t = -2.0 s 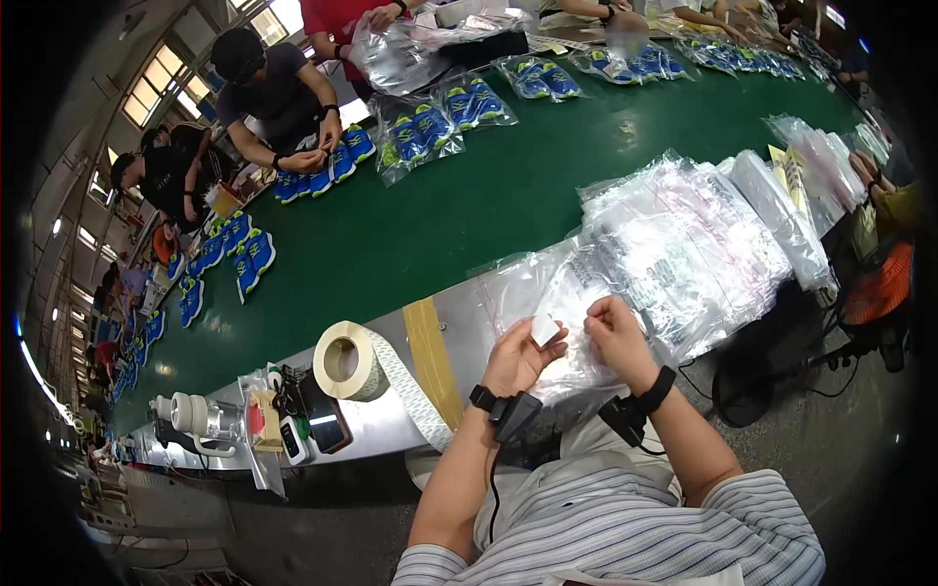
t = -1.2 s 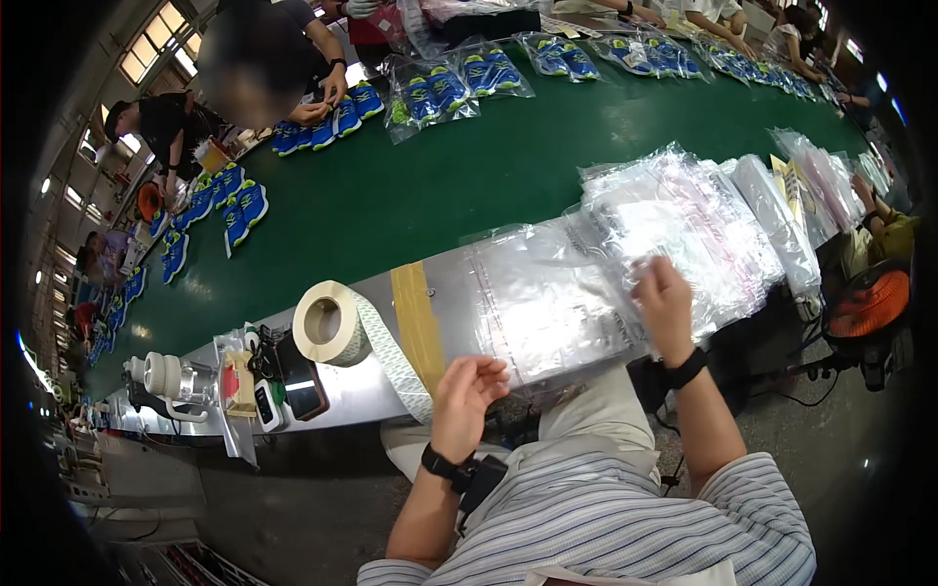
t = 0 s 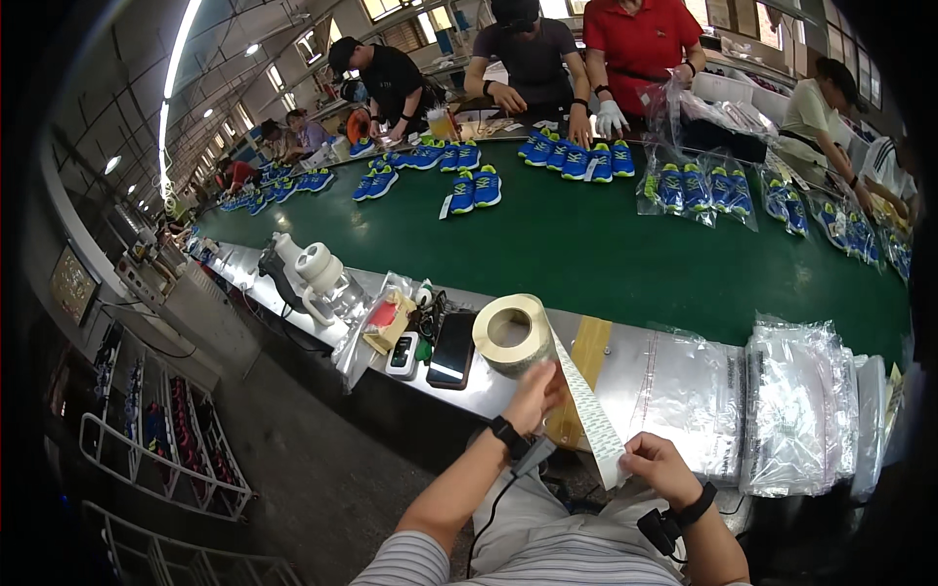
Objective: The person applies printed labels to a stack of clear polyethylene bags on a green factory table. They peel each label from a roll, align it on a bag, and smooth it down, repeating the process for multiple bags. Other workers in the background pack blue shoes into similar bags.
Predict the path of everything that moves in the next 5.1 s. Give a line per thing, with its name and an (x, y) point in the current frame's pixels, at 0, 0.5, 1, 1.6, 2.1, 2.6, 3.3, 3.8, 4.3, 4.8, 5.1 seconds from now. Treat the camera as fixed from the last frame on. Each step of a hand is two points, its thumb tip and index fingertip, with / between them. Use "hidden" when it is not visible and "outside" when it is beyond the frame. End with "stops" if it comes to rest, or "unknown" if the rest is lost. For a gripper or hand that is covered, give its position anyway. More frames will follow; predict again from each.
clear plastic bag: (689, 403) (689, 403) (689, 403) (689, 415) (696, 396) (691, 406) (796, 413) stops
small white label: hidden hidden (611, 433) (663, 420) (697, 410) hidden hidden hidden hidden hidden hidden
small white label: hidden hidden hidden hidden hidden hidden hidden hidden hidden (588, 429) (610, 446)
left hand: (544, 367)/(559, 369) (601, 469)/(602, 456) (609, 444)/(614, 432) (626, 489)/(634, 449) (698, 397)/(710, 403) (681, 377)/(706, 400) (593, 415)/(607, 403) (565, 455)/(570, 452) (580, 448)/(566, 420) (585, 430)/(589, 428) (642, 484)/(650, 442)
right hand: (624, 459)/(625, 459) (609, 466)/(612, 464) (631, 465)/(639, 464) (695, 426)/(702, 427) (723, 424)/(720, 430) (668, 465)/(704, 420) (825, 466)/(836, 462) (629, 477)/(632, 463) (612, 470)/(610, 466) (619, 468)/(617, 463) (667, 429)/(690, 421)

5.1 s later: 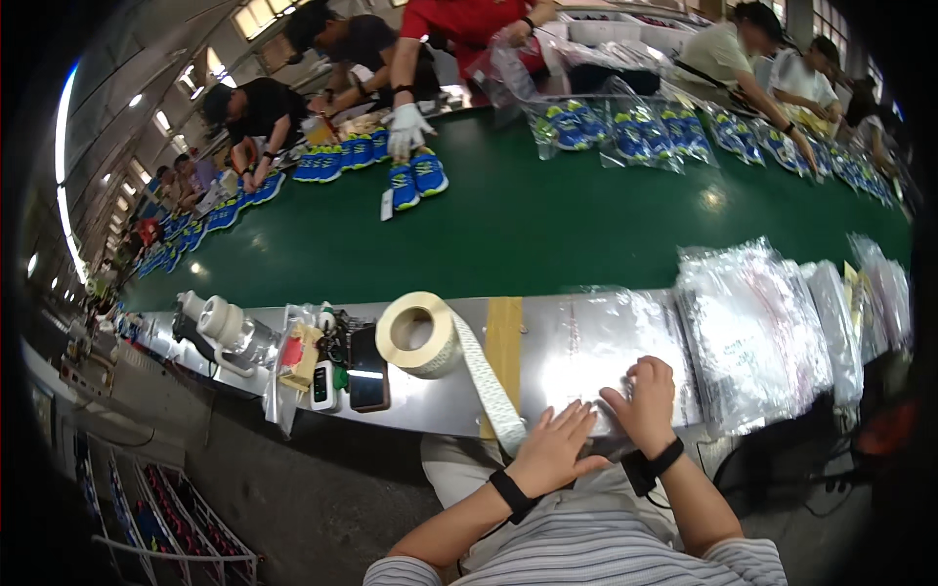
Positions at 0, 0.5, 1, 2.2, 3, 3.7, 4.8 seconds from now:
clear plastic bag: (626, 359) (630, 356) (647, 352) (746, 340) (741, 363) stops
clear plastic bag: hidden hidden hidden (628, 361) (628, 361) (628, 361) (615, 334)
small white label: (549, 431) (597, 448) (640, 382) hidden hidden hidden hidden
left hand: (599, 457)/(594, 413) (593, 435)/(593, 409) (645, 361)/(652, 366) (456, 456)/(450, 446) (536, 447)/(522, 427) (525, 408)/(527, 401) (603, 421)/(600, 387)
right hand: (609, 394)/(630, 380) (653, 381)/(661, 384) (674, 380)/(677, 382) (764, 394)/(767, 383) (542, 436)/(546, 431) (568, 437)/(574, 435) (632, 367)/(631, 367)

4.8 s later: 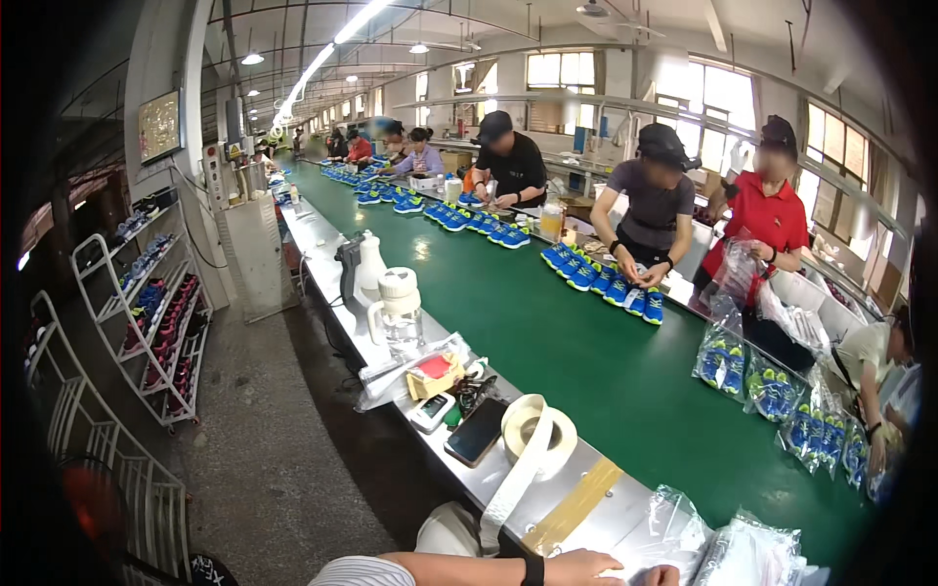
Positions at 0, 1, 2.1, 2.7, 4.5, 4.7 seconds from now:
stack of clear bags with pink strips: (755, 557) (755, 557) (758, 556) (674, 554) (663, 575) (645, 569)
clear plastic bag: (667, 539) (674, 562) (675, 545) hidden hidden hidden
left hand: outside/(624, 569) (616, 519)/(625, 546) (653, 545)/(661, 549) (658, 530)/(670, 545) (623, 571)/(641, 560) (625, 529)/(639, 550)
right hand: (653, 571)/(652, 570) outside/(649, 579) outside (648, 583)/(662, 569) outside (721, 574)/(728, 569)

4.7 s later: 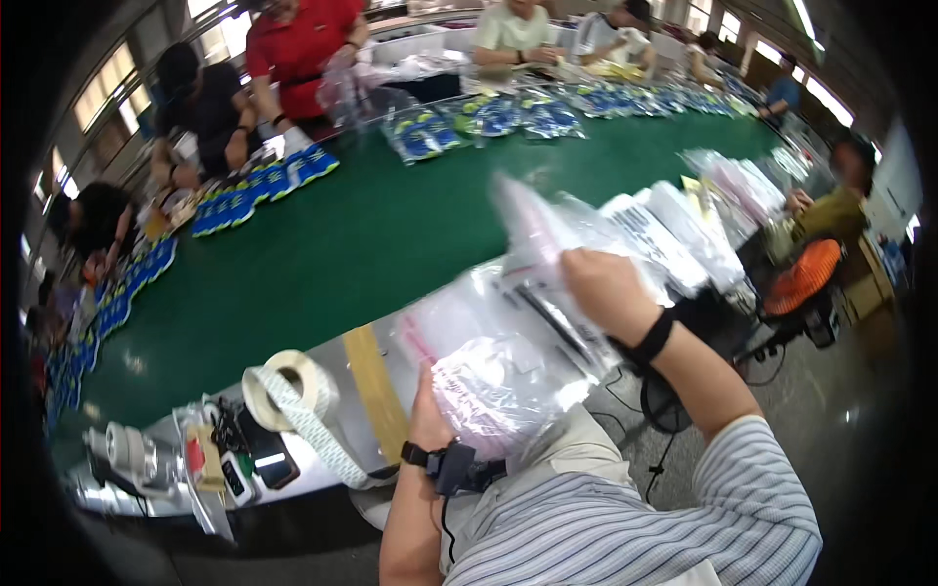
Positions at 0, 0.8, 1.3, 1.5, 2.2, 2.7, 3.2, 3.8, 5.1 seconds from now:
stack of clear bags with pink strips: (495, 359) (515, 349) (526, 349) (523, 346) (510, 355) (516, 351) (510, 349) (505, 353) (532, 339)
left hand: (430, 361)/(468, 353) (454, 377)/(461, 371) (453, 371)/(459, 364) (460, 374)/(462, 365) (546, 286)/(511, 256) (537, 303)/(504, 285) (501, 341)/(476, 298) (434, 384)/(425, 376) (481, 378)/(460, 349)
right hand: (562, 292)/(563, 283) (591, 317)/(597, 294) (650, 292)/(665, 284) (654, 287)/(662, 279) (656, 275)/(664, 268) (601, 292)/(610, 275) (618, 288)/(626, 280) (522, 427)/(507, 394) (658, 244)/(664, 244)

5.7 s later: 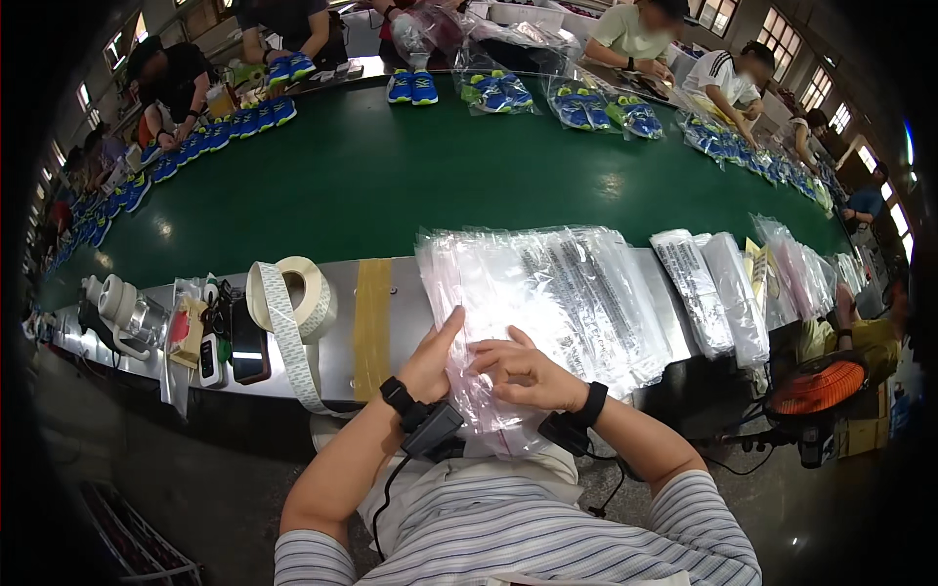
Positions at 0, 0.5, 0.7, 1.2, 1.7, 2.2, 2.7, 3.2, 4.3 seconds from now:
stack of clear bags with pink strips: (539, 322) (540, 324) (536, 312) (568, 296) (532, 230) (367, 58) (351, 89) (374, 89) (366, 97)
left hand: (467, 324)/(478, 321) (479, 339)/(486, 334) (480, 341)/(487, 337) (493, 321)/(488, 306) (492, 254)/(502, 256) (360, 38)/(367, 38) (335, 47)/(330, 54) (352, 50)/(347, 54) (348, 52)/(343, 54)
right hand: (497, 392)/(510, 395) (526, 434)/(515, 388) (521, 397)/(517, 386) (511, 397)/(503, 384) (593, 346)/(604, 314) (628, 338)/(630, 318) (628, 335)/(630, 313) (617, 346)/(618, 328) (600, 346)/(599, 330)

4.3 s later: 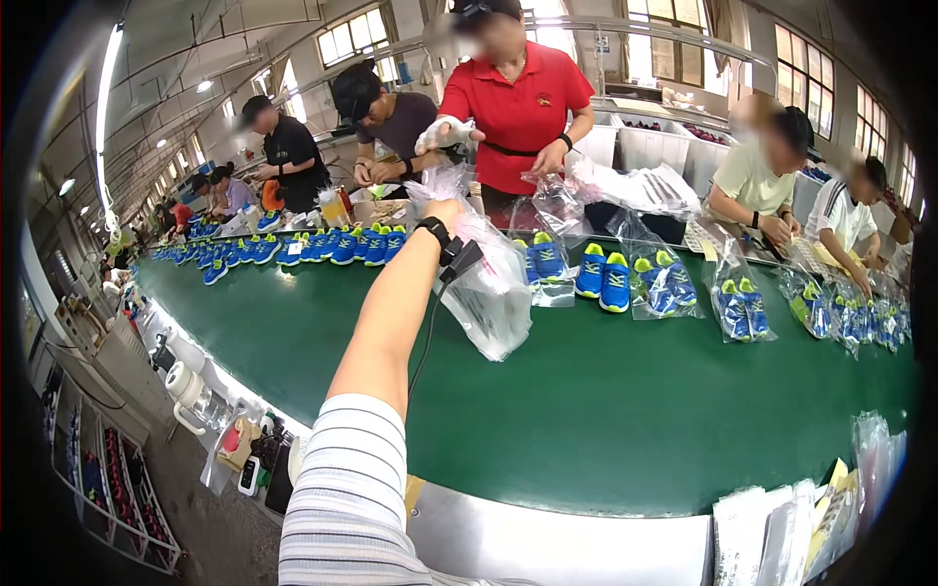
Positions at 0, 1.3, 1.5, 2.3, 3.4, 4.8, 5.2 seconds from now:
stack of clear bags with pink strips: (481, 275) (623, 219) stops
folded bundle of printed clear bags: (737, 538) (737, 538) (737, 538) (678, 559) (546, 535) (541, 523) (557, 552)
left hand: (466, 209)/(462, 207) (371, 494)/(398, 479) (408, 564)/(438, 537) (430, 566)/(447, 557) (531, 521)/(546, 519) (531, 521)/(538, 508) (538, 560)/(558, 544)
right hand: outside outside outside (672, 584)/(679, 568) outside unknown

